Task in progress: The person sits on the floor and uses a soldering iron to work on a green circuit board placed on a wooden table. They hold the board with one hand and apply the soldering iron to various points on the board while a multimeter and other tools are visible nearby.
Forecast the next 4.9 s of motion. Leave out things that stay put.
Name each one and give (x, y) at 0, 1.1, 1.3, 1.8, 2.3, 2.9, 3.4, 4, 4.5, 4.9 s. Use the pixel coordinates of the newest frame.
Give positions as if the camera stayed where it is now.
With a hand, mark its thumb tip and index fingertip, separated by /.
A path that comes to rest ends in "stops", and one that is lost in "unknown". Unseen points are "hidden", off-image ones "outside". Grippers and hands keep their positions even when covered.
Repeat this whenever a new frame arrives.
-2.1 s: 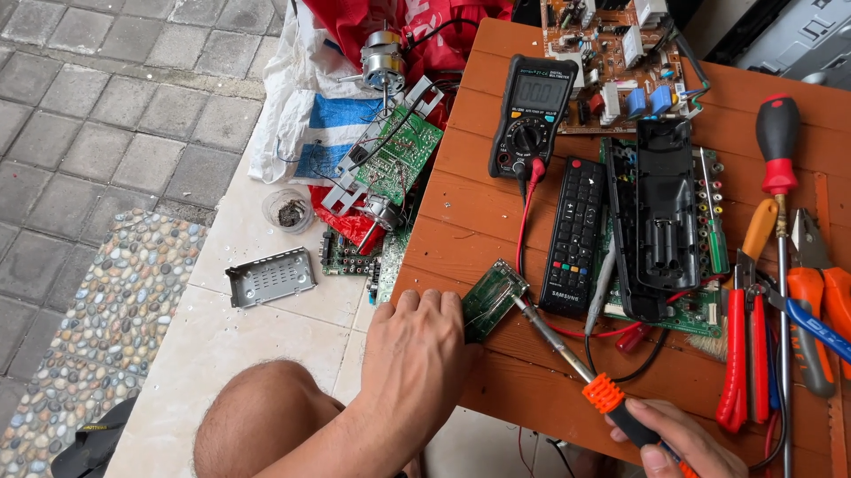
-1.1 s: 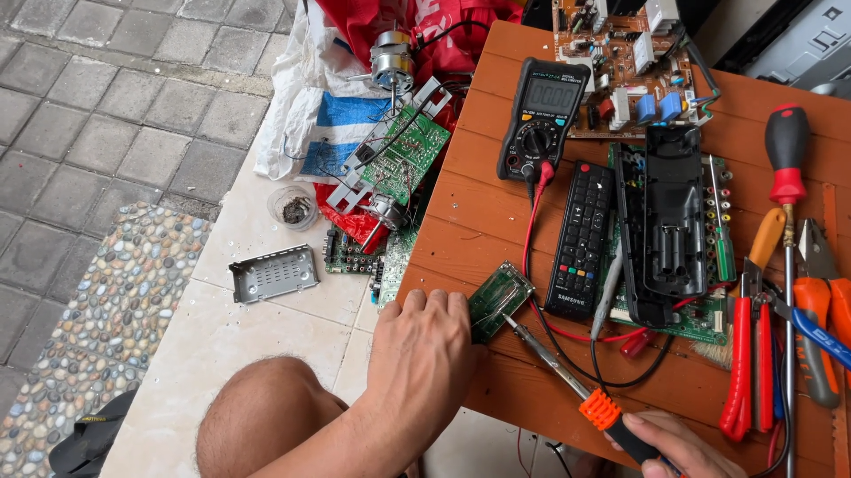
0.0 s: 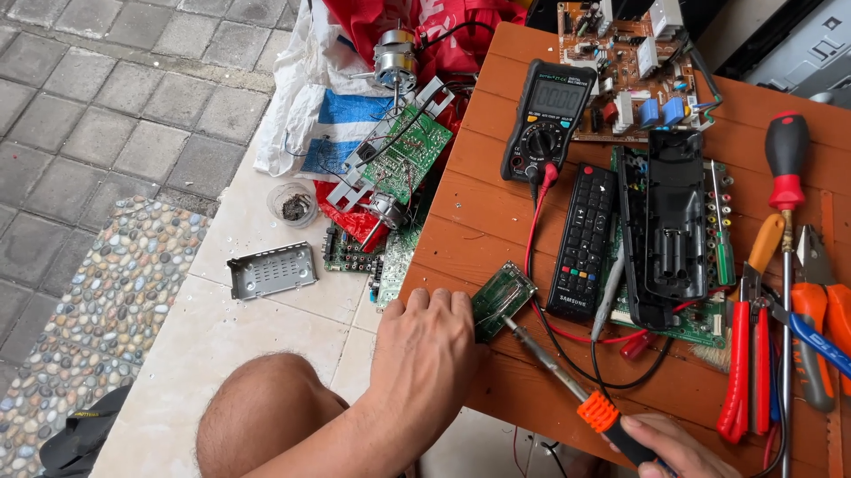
orange and black soldering iron: (598, 413) (618, 402) (629, 387) (690, 339) (238, 442) (643, 419) (642, 452) (612, 436) (599, 445) (593, 445)
long narrow green circuit board: (495, 305) (493, 305) (491, 311) (470, 338) (470, 338) (480, 330) (484, 341) (478, 331) stops
blue and yellow solder spool: hidden hidden hidden (462, 240) (459, 257) stops
left hand: (450, 330)/(454, 332) (481, 340)/(453, 324) (488, 313)/(443, 303) (475, 261)/(434, 239) outside (486, 383)/(441, 328) (457, 382)/(450, 335) (454, 374)/(445, 323) stops
right hand: (649, 465)/(632, 415) (663, 461)/(648, 413) (671, 448)/(658, 400) (727, 358)/(672, 355) outside/(274, 422) outside/(683, 431) outside/(665, 453) outside/(633, 442) outside/(618, 450) outside/(613, 448)

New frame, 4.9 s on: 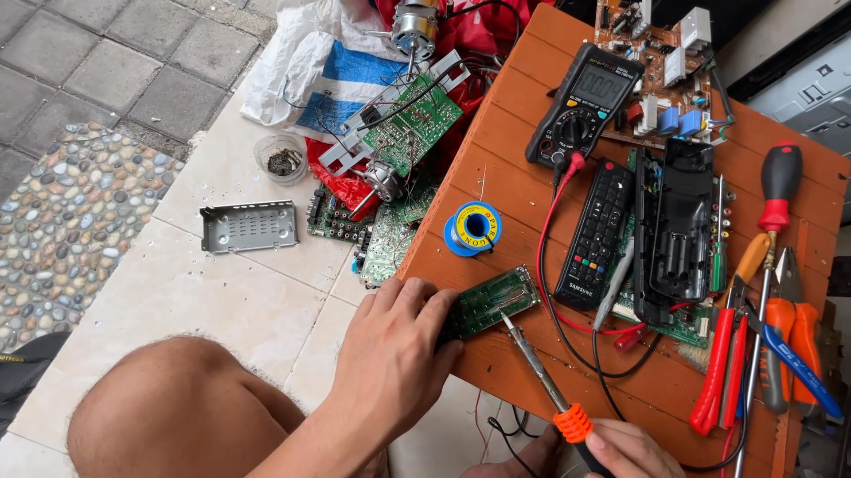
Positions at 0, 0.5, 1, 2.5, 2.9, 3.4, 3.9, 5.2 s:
orange and black soldering iron: (573, 424) (580, 424) (579, 431) (586, 427) (584, 428) (583, 429) (588, 430) (629, 404)
right hand: (589, 469)/(593, 427) (596, 474)/(602, 431) outside/(599, 433) outside/(613, 433) outside/(604, 436) outside/(607, 435) outside/(615, 434) (665, 466)/(661, 415)

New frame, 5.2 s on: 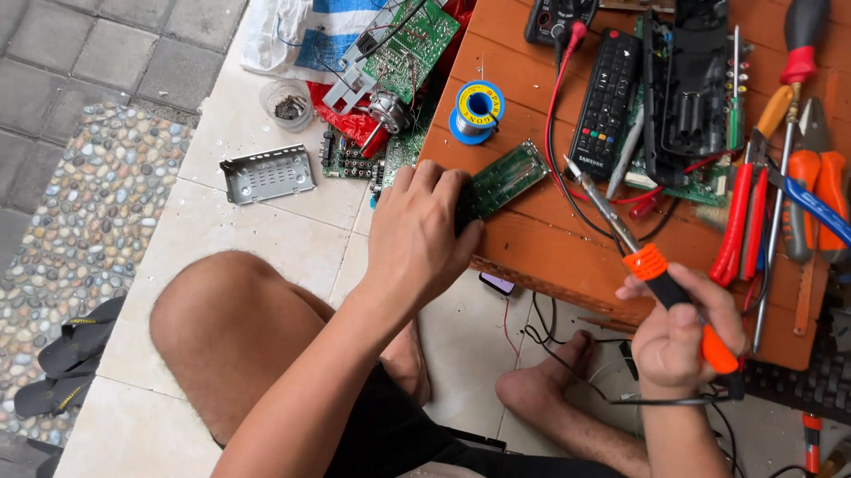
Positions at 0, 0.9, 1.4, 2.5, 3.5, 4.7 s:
orange and black soldering iron: (645, 263) (673, 242) (667, 210) (616, 266) (611, 260) (597, 275)
left hand: (477, 224)/(462, 186) (487, 227)/(461, 197) (491, 224)/(468, 181) (489, 217)/(475, 170) stops
right hand: (681, 308)/(678, 269) (726, 276)/(698, 244) (722, 239)/(691, 212) (642, 305)/(640, 273) (636, 295)/(633, 267) (626, 308)/(619, 279)

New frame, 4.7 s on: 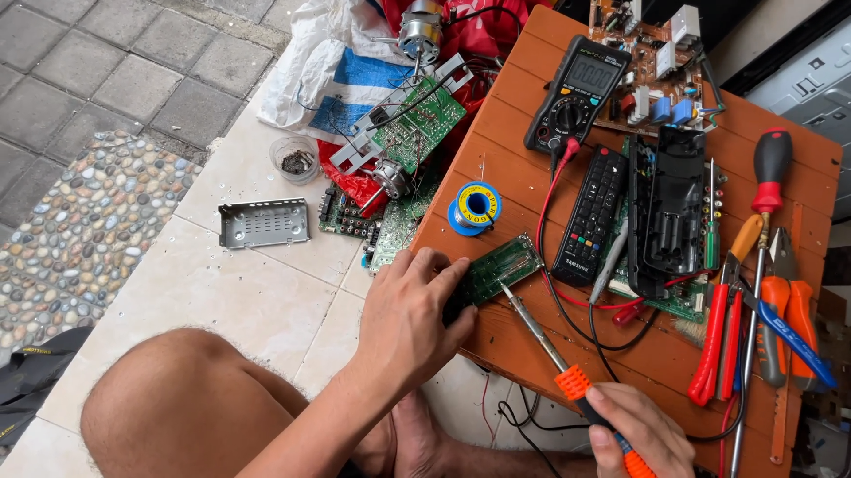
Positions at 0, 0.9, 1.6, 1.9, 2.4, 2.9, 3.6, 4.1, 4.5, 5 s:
orange and black soldering iron: (573, 382) (593, 374) (589, 371) (585, 372) (579, 378) (577, 380) (576, 381) (574, 382) (580, 379) (591, 375)
right hand: (599, 423)/(594, 390) (619, 413)/(616, 385) (612, 411)/(613, 380) (608, 412)/(608, 382) (606, 418)/(602, 387) (604, 419)/(600, 388) (603, 419)/(597, 390) (602, 421)/(595, 391) (609, 417)/(604, 386) (618, 417)/(618, 388)

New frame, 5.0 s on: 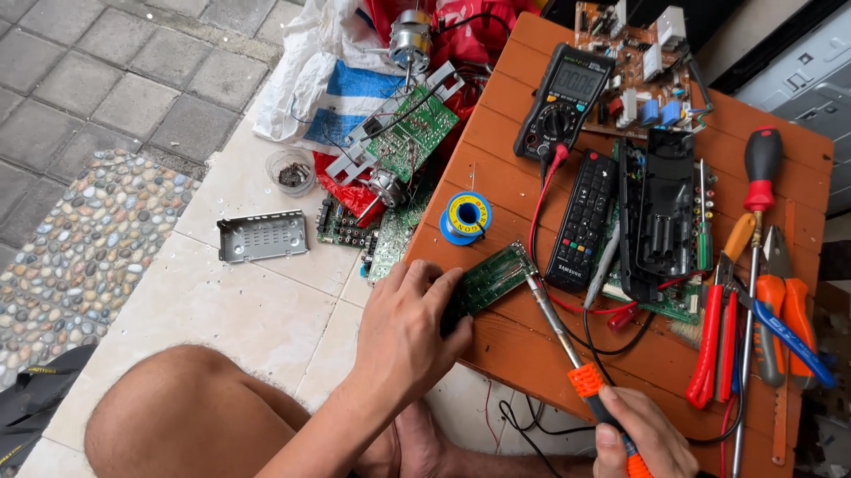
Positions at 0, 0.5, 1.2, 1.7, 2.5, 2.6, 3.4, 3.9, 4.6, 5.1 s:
orange and black soldering iron: (586, 380) (689, 399) outside outside (816, 276) (815, 273) (803, 274) (790, 285) (811, 294) (829, 203)
long narrow green circuit board: (483, 284) (478, 323) (443, 475) (621, 391) (598, 281) (597, 279) (589, 278) (585, 277) (586, 274) (490, 284)
left hand: (466, 319)/(458, 269) (475, 361)/(463, 347) outside/(486, 442) (602, 325)/(669, 403) (590, 235)/(618, 305) (590, 235)/(617, 302) (586, 233)/(609, 285) (582, 229)/(606, 303) (580, 227)/(606, 303) (442, 328)/(527, 265)

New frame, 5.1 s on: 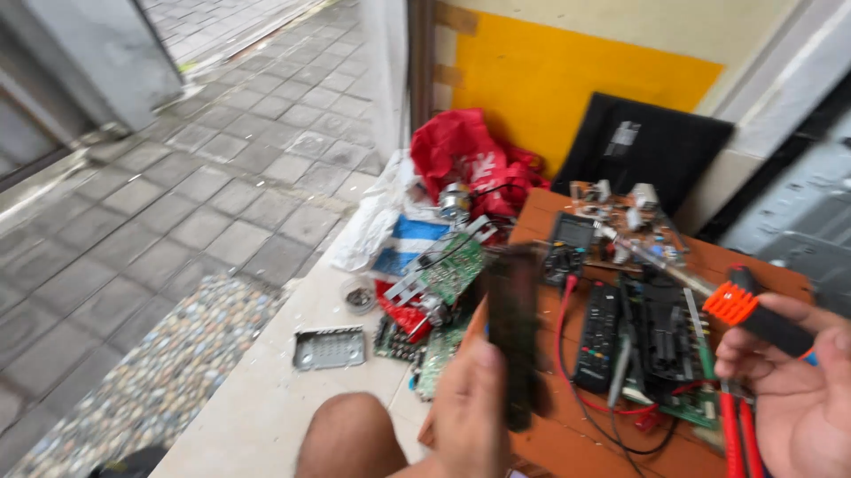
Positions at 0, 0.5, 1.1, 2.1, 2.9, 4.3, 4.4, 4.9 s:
orange and black soldering iron: (730, 304) (403, 318) outside outside outside (830, 463) stops
long narrow green circuit board: (512, 335) (540, 349) (573, 366) (612, 390) (611, 391) (606, 386) stops
left hand: (489, 350)/(533, 330) (502, 450)/(512, 474) (552, 340)/(601, 390) (587, 376)/(637, 415) (586, 375)/(635, 412) (582, 372)/(630, 407) stops
right hand: (829, 339)/(767, 305) (403, 312)/(397, 299) outside outside outside outside outside outside

